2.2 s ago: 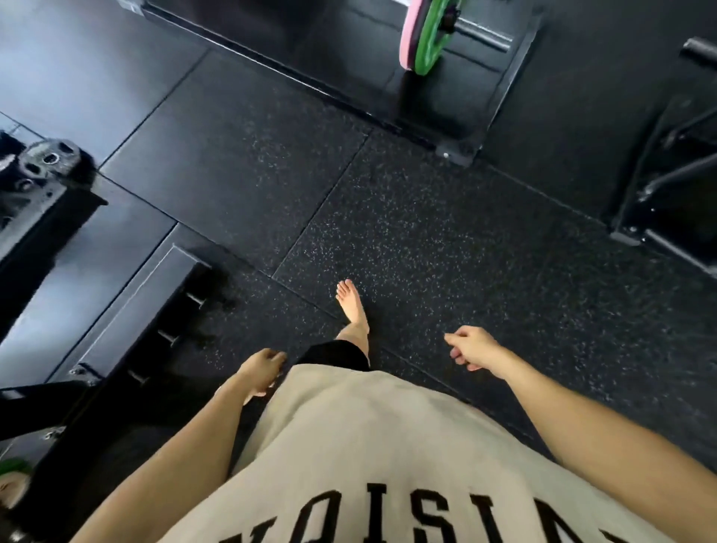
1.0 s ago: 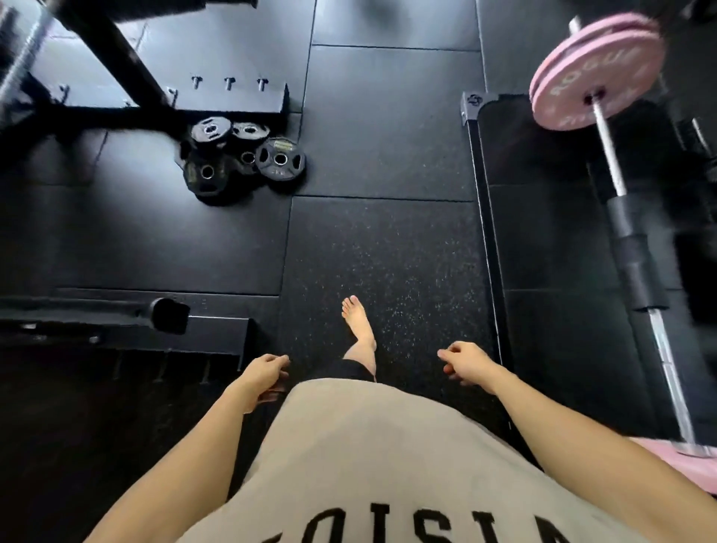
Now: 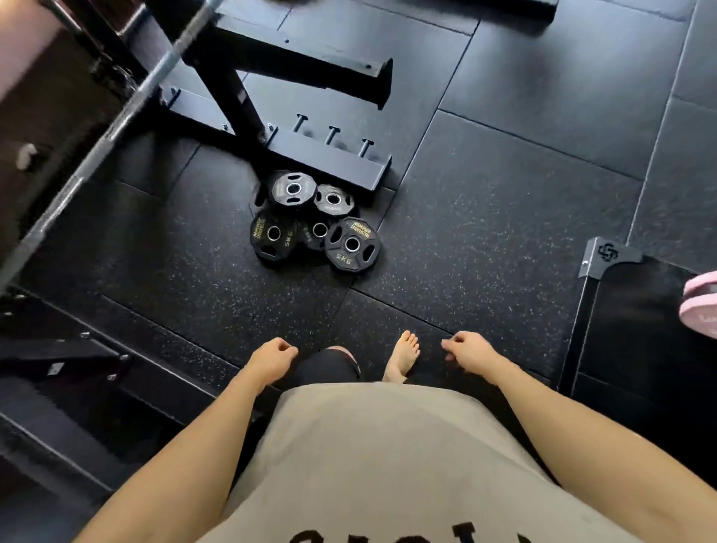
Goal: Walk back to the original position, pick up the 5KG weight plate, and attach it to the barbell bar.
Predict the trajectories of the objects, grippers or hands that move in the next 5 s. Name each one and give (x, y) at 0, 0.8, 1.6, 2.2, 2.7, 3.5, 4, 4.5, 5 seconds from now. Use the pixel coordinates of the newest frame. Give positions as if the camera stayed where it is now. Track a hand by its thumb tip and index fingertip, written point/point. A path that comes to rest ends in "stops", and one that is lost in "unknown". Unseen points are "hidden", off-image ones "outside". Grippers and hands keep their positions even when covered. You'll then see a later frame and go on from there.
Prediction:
black 5KG Hammer Strength weight plate: (353, 244) (353, 244) (353, 245) (351, 244) (341, 220) (253, 101) (220, 132) (251, 511) outside
left hand: (294, 344)/(293, 350) (303, 242)/(301, 248) (335, 235)/(327, 224) (331, 238)/(325, 228) (316, 222)/(314, 217) (175, 93)/(196, 112) (125, 197)/(172, 204) outside unknown
right hand: (443, 337)/(445, 347) (385, 241)/(385, 248) (371, 251)/(380, 257) (370, 246)/(379, 250) (365, 213)/(369, 213) (295, 40)/(302, 66) (195, 38)/(222, 69) (94, 421)/(164, 398) outside

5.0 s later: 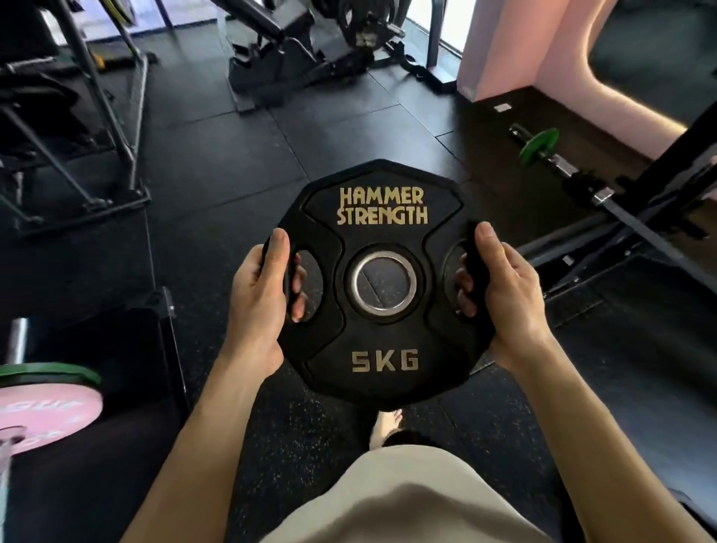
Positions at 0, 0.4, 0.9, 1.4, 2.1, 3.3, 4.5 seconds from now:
black 5KG Hammer Strength weight plate: (383, 283) (353, 169) (364, 77) (397, 26) outside outside outside
left hand: (281, 223)/(298, 253) (281, 98)/(294, 128) (315, 11)/(322, 38) outside outside outside outside
right hand: (475, 219)/(467, 256) (413, 101)/(409, 130) (405, 15)/(401, 42) outside outside outside outside

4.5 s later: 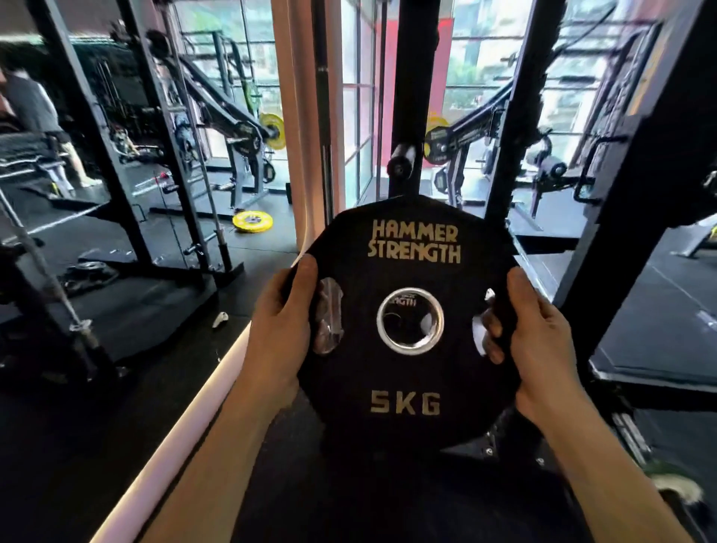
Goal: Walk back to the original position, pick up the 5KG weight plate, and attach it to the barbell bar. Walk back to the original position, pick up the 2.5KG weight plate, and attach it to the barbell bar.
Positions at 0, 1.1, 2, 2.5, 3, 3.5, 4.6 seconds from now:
black 5KG Hammer Strength weight plate: (409, 321) (415, 196) (418, 176) (417, 174) (417, 160) (417, 160) hidden
left hand: (309, 255)/(326, 289) (345, 117)/(350, 142) (366, 120)/(366, 133) (367, 124)/(369, 132) (362, 175)/(358, 166) (357, 309)/(355, 318) outside
right hand: (513, 266)/(493, 299) (464, 124)/(453, 152) (453, 123)/(448, 142) (454, 128)/(446, 144) (440, 185)/(443, 189) (437, 313)/(435, 329) outside

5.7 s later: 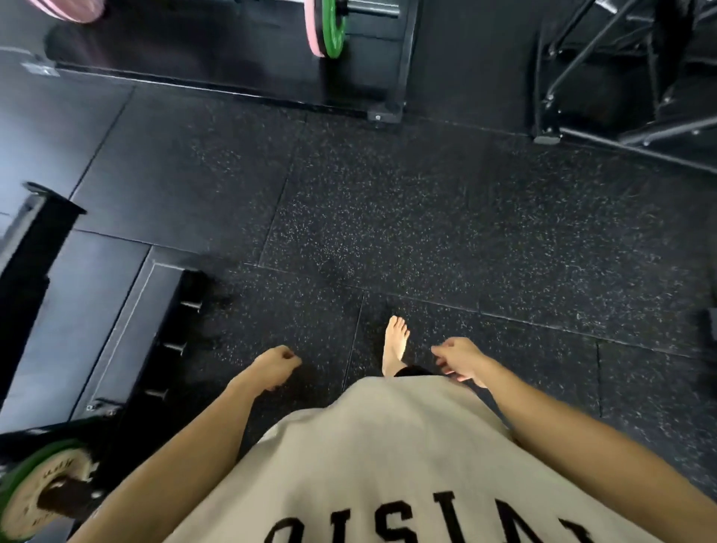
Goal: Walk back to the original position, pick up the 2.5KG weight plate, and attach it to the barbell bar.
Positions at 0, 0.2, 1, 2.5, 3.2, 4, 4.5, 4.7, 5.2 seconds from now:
left hand: (297, 352)/(294, 355) (282, 297)/(280, 306) (148, 160)/(152, 173) outside outside outside outside outside outside
right hand: (433, 341)/(435, 349) (413, 258)/(416, 265) (218, 97)/(223, 97) outside outside outside outside outside outside

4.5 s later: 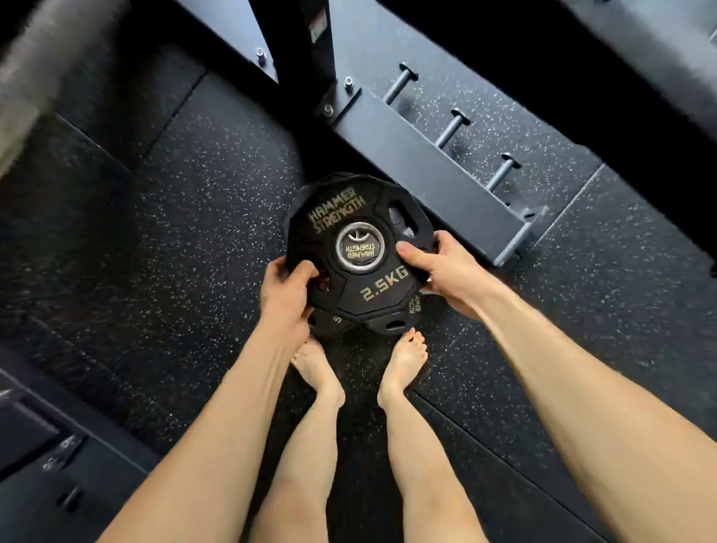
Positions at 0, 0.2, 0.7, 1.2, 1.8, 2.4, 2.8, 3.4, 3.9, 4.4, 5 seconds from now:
black 2.5KG Hammer Strength weight plate: (360, 247) (350, 260) hidden hidden hidden hidden hidden hidden hidden hidden hidden
left hand: (313, 269)/(300, 255) (266, 284)/(254, 275) unknown
right hand: (396, 250)/(408, 243) (416, 277)/(438, 253) unknown

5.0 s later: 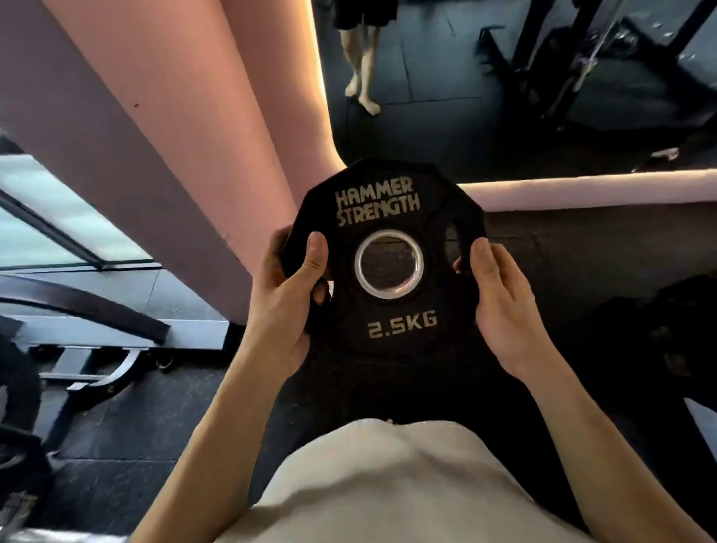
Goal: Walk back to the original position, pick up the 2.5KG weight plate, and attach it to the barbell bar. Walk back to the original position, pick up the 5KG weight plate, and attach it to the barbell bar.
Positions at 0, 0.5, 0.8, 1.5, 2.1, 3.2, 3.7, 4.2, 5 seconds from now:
black 2.5KG Hammer Strength weight plate: (389, 264) (517, 122) (635, 83) outside hidden hidden hidden hidden hidden
left hand: (322, 236)/(327, 236) (489, 72)/(492, 79) (619, 27)/(621, 44) outside unknown
right hand: (475, 243)/(446, 260) (608, 120)/(573, 152) outside/(679, 130) unknown

